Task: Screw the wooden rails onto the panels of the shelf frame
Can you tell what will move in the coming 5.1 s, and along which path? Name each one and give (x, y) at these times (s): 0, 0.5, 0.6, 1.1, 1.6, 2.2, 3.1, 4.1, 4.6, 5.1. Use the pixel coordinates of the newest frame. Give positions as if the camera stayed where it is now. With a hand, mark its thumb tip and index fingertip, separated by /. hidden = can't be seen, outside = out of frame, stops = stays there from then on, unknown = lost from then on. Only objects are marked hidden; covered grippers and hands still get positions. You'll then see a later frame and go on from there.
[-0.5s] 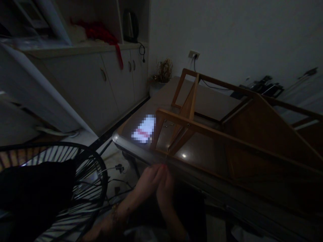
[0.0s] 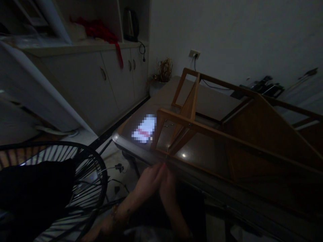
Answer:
left hand: (164, 167)/(167, 173) (162, 170)/(162, 172) (161, 171)/(162, 171) (158, 174)/(163, 169) (159, 175)/(163, 173) (158, 175)/(162, 173) (157, 175)/(161, 171) (159, 174)/(163, 172) (156, 170)/(160, 168) (159, 166)/(162, 150)
right hand: (164, 166)/(158, 166) (164, 166)/(155, 170) (163, 166)/(155, 173) (161, 167)/(154, 174) (163, 167)/(155, 178) (164, 170)/(155, 175) (162, 167)/(155, 177) (164, 167)/(156, 176) (161, 168)/(156, 171) (160, 165)/(155, 171)

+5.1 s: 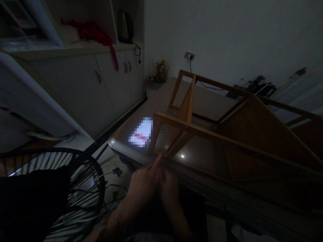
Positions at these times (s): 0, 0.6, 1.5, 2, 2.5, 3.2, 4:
metal hex key: (164, 163) hidden hidden (167, 184) (170, 180) hidden hidden
left hand: (157, 171)/(161, 154) (162, 171)/(161, 154) (160, 126)/(162, 128) unknown
right hand: (158, 170)/(154, 175) (156, 175)/(153, 183) (163, 184)/(162, 197) (166, 184)/(166, 198) (168, 184)/(166, 196) (244, 224)/(234, 234) outside

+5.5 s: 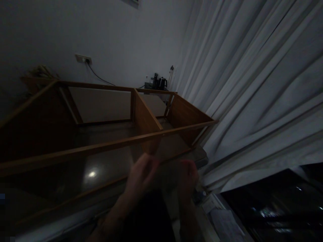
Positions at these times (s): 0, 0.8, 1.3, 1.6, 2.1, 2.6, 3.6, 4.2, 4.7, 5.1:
left hand: (158, 162)/(157, 165) (166, 136)/(164, 123) (164, 137)/(163, 129) (164, 138)/(164, 131) (162, 139)/(168, 123) (159, 140)/(167, 119) (164, 136)/(162, 130) (158, 133)/(155, 136) (164, 136)/(162, 132) (166, 140)/(162, 134)
right hand: (184, 159)/(180, 163) (168, 144)/(169, 148) (169, 146)/(169, 150) (168, 146)/(169, 150) (169, 146)/(169, 150) (176, 153)/(174, 152) (163, 143)/(160, 140) (158, 144)/(156, 136) (160, 141)/(166, 128) (160, 140)/(166, 134)

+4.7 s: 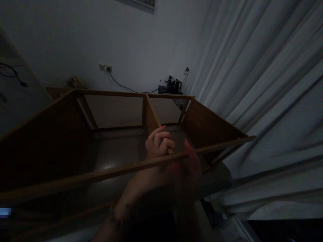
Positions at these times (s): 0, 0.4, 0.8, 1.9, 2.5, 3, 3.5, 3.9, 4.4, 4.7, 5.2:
metal hex key: hidden hidden hidden hidden (215, 190) (197, 180) (181, 171) (178, 170) (178, 168) (179, 166) (177, 165)
left hand: (176, 156)/(174, 151) (179, 162)/(174, 154) (180, 159)/(176, 154) (178, 156)/(176, 154) (182, 156)/(176, 154) (182, 155)/(176, 155) (179, 154)/(176, 153) (179, 154)/(176, 154) stops
right hand: (172, 163)/(180, 145) (172, 163)/(180, 153) (173, 162)/(181, 153) (170, 165)/(173, 156) (219, 199)/(202, 166) (218, 203)/(201, 189) (191, 190)/(183, 182) (184, 187)/(177, 178) (181, 180)/(180, 178) (191, 182)/(178, 173) (187, 182)/(179, 171)

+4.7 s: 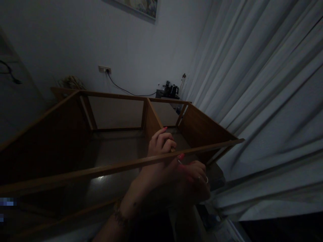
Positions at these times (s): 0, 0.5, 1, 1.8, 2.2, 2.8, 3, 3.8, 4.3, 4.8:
right hand: (190, 175)/(179, 168) (187, 175)/(180, 165) (187, 173)/(188, 166) (195, 197)/(180, 183) (193, 185)/(178, 182) (190, 191)/(171, 176) (195, 190)/(172, 175) (189, 185)/(176, 176) (192, 183)/(177, 185) (193, 180)/(178, 184)

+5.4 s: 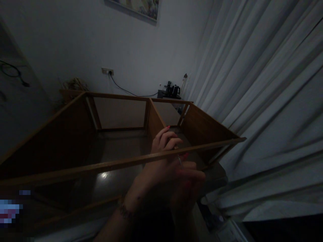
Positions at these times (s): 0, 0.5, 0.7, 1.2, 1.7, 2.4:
right hand: (186, 182)/(179, 175) (195, 178)/(184, 173) (200, 179)/(191, 175) (197, 179)/(181, 176) (186, 181)/(173, 185) (192, 184)/(191, 171)

